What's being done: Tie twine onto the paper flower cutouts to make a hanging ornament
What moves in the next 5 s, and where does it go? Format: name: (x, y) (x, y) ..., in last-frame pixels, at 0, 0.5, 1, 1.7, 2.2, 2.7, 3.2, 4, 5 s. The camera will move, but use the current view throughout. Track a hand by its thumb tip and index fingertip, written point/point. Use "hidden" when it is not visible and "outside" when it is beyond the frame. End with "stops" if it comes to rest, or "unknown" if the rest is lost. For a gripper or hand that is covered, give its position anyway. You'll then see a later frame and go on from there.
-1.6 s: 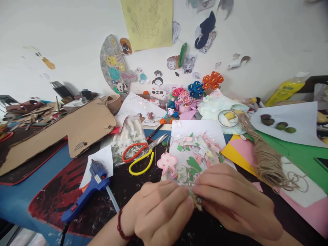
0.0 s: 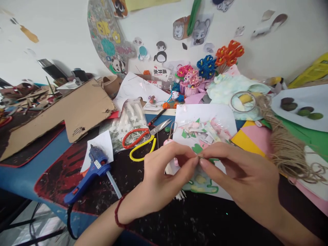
green cartoon paper cutout with twine loop: (200, 180) (200, 181) (200, 179) (199, 176) (200, 177) (200, 178) (201, 177) (204, 180) (198, 174)
left hand: (195, 162)/(196, 162) (195, 161)/(196, 159) (196, 160)/(196, 157) (195, 158)/(195, 158) (195, 161)/(195, 158) (196, 160)/(195, 156) (194, 159)/(194, 154) (195, 154)/(193, 155) (189, 152)/(190, 152)
right hand: (201, 162)/(200, 161) (201, 161)/(201, 164) (200, 163)/(201, 162) (201, 164)/(197, 162) (202, 164)/(198, 162) (200, 163)/(198, 161) (199, 159)/(197, 159) (196, 159)/(195, 161) (195, 159)/(203, 166)

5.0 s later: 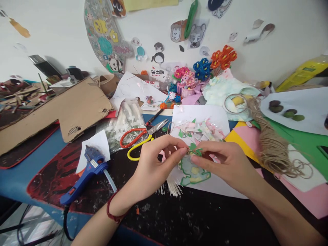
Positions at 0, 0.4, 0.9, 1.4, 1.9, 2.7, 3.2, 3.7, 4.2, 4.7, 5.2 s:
green cartoon paper cutout with twine loop: (194, 171) (195, 166) (189, 155) (193, 148) (193, 144) (189, 151) (186, 156) (188, 172) (191, 159) (197, 136) (199, 127)
scissors with red and yellow handles: (145, 137) (145, 137) (145, 137) (145, 137) (145, 137) (145, 137) (145, 137) (145, 137) (144, 136) (146, 131) (177, 145)
left hand: (186, 150)/(186, 151) (182, 149)/(183, 150) (188, 155)/(185, 149) (187, 147)/(184, 150) (183, 146)/(180, 148) (189, 152)/(191, 142) (189, 153)/(190, 146) (183, 154)/(197, 154) (140, 144)/(134, 143) (141, 142)/(137, 140) (177, 151)/(169, 136)
right hand: (191, 157)/(198, 163) (194, 151)/(204, 161) (201, 150)/(195, 150) (212, 153)/(200, 157) (212, 144)/(210, 128) (197, 151)/(191, 152) (195, 155)/(191, 159) (191, 157)/(191, 164) (200, 147)/(209, 162) (210, 131)/(210, 144) (217, 128)/(215, 139)

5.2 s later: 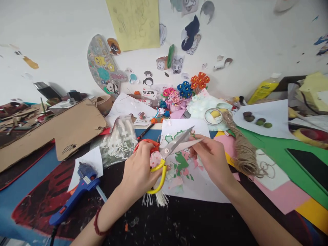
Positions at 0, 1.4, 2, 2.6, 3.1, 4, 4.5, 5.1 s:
green cartoon paper cutout with twine loop: (177, 139) (176, 156) (177, 160) stops
scissors with red and yellow handles: (162, 156) (163, 158) (164, 160) (165, 160) (165, 160) (164, 162) (164, 162) (156, 160)
left hand: (163, 162)/(155, 149) (163, 165)/(158, 156) (166, 168)/(159, 159) (166, 169)/(160, 158) (166, 170)/(159, 157) (164, 170)/(159, 159) (163, 172)/(159, 160) (158, 170)/(152, 154)
right hand: (190, 139)/(190, 148) (187, 147)/(188, 158) (188, 148)/(189, 160) (188, 150)/(190, 163) (189, 150)/(189, 162) (187, 150)/(189, 163) (188, 149)/(188, 158) (187, 148)/(189, 159)

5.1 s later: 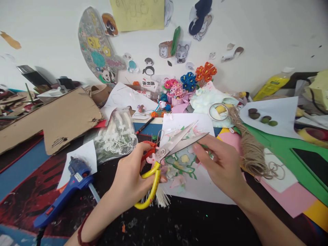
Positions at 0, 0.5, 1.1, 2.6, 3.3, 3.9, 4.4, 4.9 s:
green cartoon paper cutout with twine loop: (183, 159) (180, 163) (180, 163) (181, 164) (185, 187) (180, 179) (179, 179) (185, 180)
scissors with red and yellow handles: (158, 159) (161, 162) (160, 161) (140, 145) (146, 150) stops
left hand: (160, 169)/(153, 151) (164, 171)/(155, 157) (164, 171)/(154, 157) (142, 151)/(135, 146) (176, 166)/(182, 161) (174, 163)/(176, 160) (170, 162)/(178, 160) (174, 165)/(178, 163)
right hand: (194, 145)/(197, 158) (190, 150)/(187, 158) (189, 150)/(184, 155) (188, 149)/(196, 163) (182, 167)/(183, 176) (180, 163)/(181, 172) (180, 163)/(181, 172) (184, 155)/(179, 158)

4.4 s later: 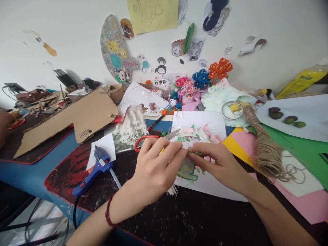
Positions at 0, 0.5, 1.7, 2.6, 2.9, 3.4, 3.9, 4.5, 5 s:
green cartoon paper cutout with twine loop: (187, 169) (192, 170) (185, 184) (187, 173) (192, 172) (192, 162) (193, 161) (188, 164) (193, 167)
left hand: (179, 154)/(187, 152) (183, 157)/(187, 156) (189, 163)/(189, 164) (186, 161)/(190, 159) (186, 167)/(190, 164) (191, 170)/(190, 166) (187, 163)/(189, 165) (183, 157)/(189, 154) (193, 165)/(197, 164)
right hand: (188, 155)/(189, 164) (193, 148)/(187, 151) (194, 164)/(197, 167) (197, 162)/(196, 163) (196, 161)/(196, 162) (197, 159)/(198, 162) (197, 156)/(199, 159) (198, 155)/(198, 162) (212, 138)/(220, 156)

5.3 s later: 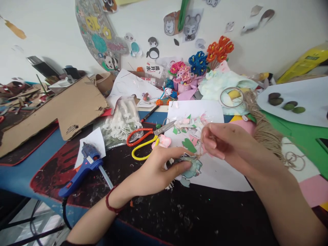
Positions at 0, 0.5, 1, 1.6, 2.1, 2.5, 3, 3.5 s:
green cartoon paper cutout with twine loop: (190, 168) (190, 168) (191, 168) (187, 167) (184, 165) (184, 163) (180, 156) (180, 151)
left hand: (192, 166)/(195, 166) (193, 166)/(195, 157) (194, 166)/(195, 152) (190, 160)/(185, 160) (191, 157)/(186, 155) unknown
right hand: (207, 125)/(209, 144) (207, 133)/(198, 140) (211, 132)/(201, 137) (205, 130)/(200, 131) (207, 128)/(205, 137) (212, 120)/(219, 136) (204, 125)/(195, 147) (190, 158)/(190, 160)

